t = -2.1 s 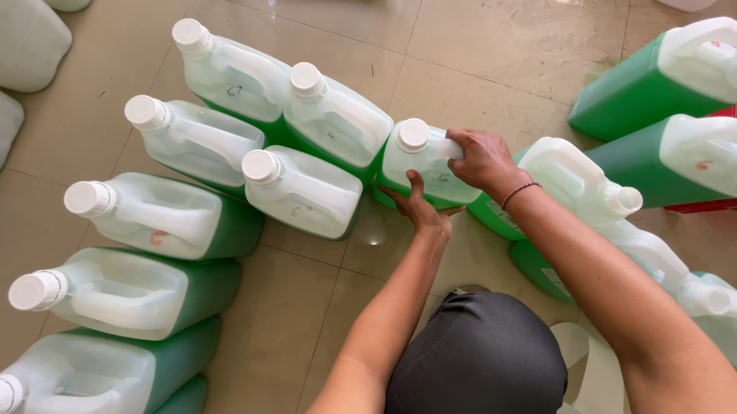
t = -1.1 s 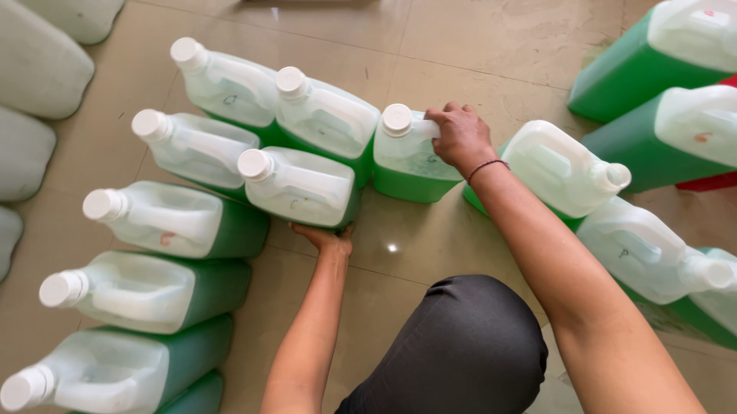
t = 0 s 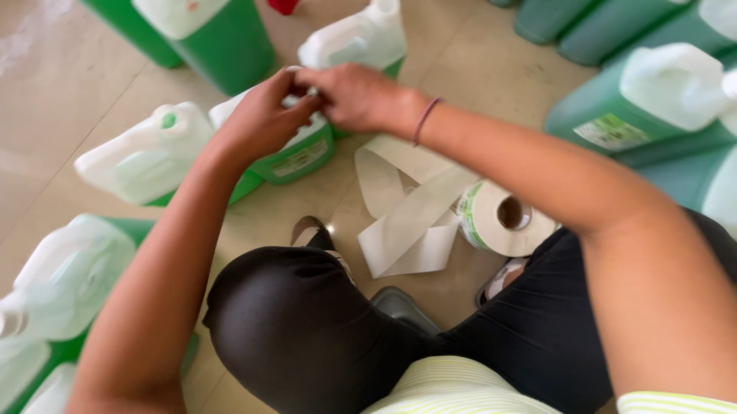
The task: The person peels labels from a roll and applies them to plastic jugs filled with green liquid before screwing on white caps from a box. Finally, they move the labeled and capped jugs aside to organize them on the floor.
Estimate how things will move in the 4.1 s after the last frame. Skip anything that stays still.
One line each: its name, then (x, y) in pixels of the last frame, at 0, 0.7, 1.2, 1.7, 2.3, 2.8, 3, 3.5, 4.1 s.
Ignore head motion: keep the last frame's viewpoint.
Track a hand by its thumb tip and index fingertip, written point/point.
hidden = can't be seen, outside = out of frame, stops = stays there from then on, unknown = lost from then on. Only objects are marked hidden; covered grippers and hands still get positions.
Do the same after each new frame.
white screw cap: hidden hidden hidden hidden hidden hidden hidden (649, 312) outside
left hand: (311, 102)/(303, 92) (344, 196)/(346, 177) (380, 185)/(380, 170) (474, 178)/(460, 187) (657, 314)/(646, 310) (609, 294)/(621, 282) (608, 294)/(620, 288) (636, 308)/(645, 299) outside
right hand: (319, 105)/(299, 91) (705, 226)/(698, 225) (608, 240)/(606, 240) (596, 288)/(597, 285) (655, 314)/(651, 307) (613, 287)/(636, 282) (617, 289)/(633, 286) (641, 307)/(655, 302) outside

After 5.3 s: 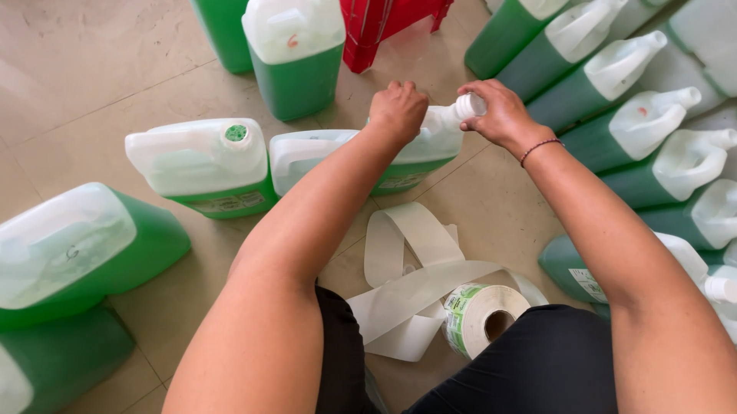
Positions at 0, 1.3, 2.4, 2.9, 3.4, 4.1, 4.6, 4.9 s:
labeled jug of green liquid: (424, 147) (472, 181) (472, 181) (428, 149) stops
white screw cap: (469, 107) outside (612, 166) (465, 114) (460, 104) (460, 109) stops
white screw cap: hidden (603, 115) (569, 158) hidden hidden hidden hidden hidden
white screw cap: hidden (541, 131) (555, 173) hidden hidden hidden hidden hidden
left hand: (410, 125)/(417, 107) (571, 113)/(579, 113) (605, 166)/(597, 167) (411, 129)/(410, 113) (404, 109)/(411, 105) (407, 111)/(413, 107) stops
right hand: (462, 129)/(462, 92) outside (586, 186)/(616, 138) (467, 129)/(455, 100) (448, 120)/(470, 104) (453, 117)/(455, 99) (453, 113)/(457, 97) (449, 111)/(460, 98)

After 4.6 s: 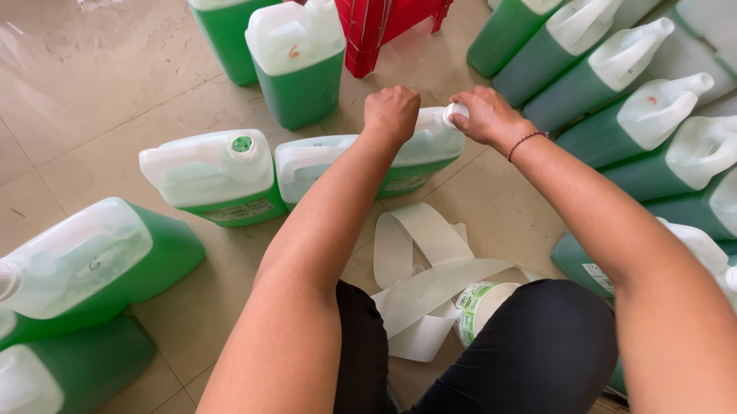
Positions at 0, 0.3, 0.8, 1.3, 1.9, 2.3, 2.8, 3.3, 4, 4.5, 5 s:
labeled jug of green liquid: (421, 149) (421, 151) (427, 153) (431, 157) (432, 163) (429, 160) (437, 162) (428, 161) (424, 158) (426, 166) (424, 159)
left hand: (400, 117)/(406, 111) (398, 119)/(405, 114) (409, 140)/(414, 136) (427, 161)/(422, 152) (432, 171)/(431, 166) (426, 167)/(428, 166) (438, 173)/(433, 166) (426, 174)/(427, 170) (431, 175)/(433, 173) stops
right hand: (449, 117)/(453, 101) (445, 116)/(456, 102) (454, 102)/(470, 102) (455, 114)/(475, 110) (452, 109)/(472, 106) (451, 109)/(469, 103) (457, 114)/(479, 111) (452, 111)/(471, 109) (455, 103)/(476, 103) (452, 117)/(470, 111) (455, 105)/(472, 100)

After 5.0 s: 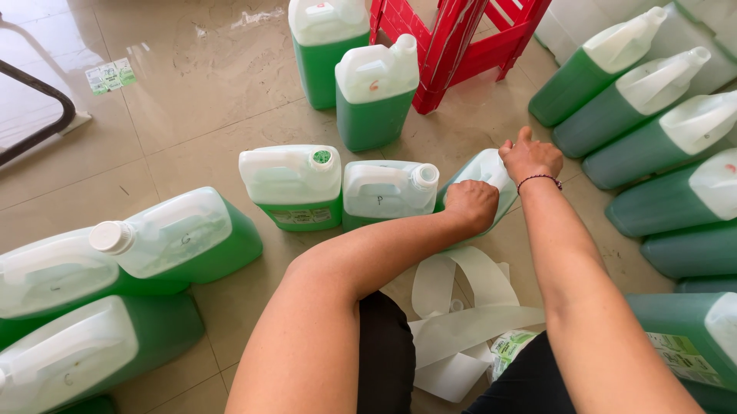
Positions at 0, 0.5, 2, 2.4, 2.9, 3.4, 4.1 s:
labeled jug of green liquid: (479, 191) (482, 201) (458, 215) stops
labeled jug of green liquid marked P: (388, 193) (388, 193) (384, 211) (380, 212) (383, 212) (381, 214) (385, 207)
left hand: (479, 209)/(481, 207) (491, 204)/(482, 198) (393, 199)/(386, 180) stops
right hand: (510, 144)/(527, 141) (514, 141)/(536, 145) (411, 203)/(419, 169) (416, 195)/(413, 171) (414, 191)/(432, 173) (412, 188)/(435, 171) (405, 170)/(436, 155)

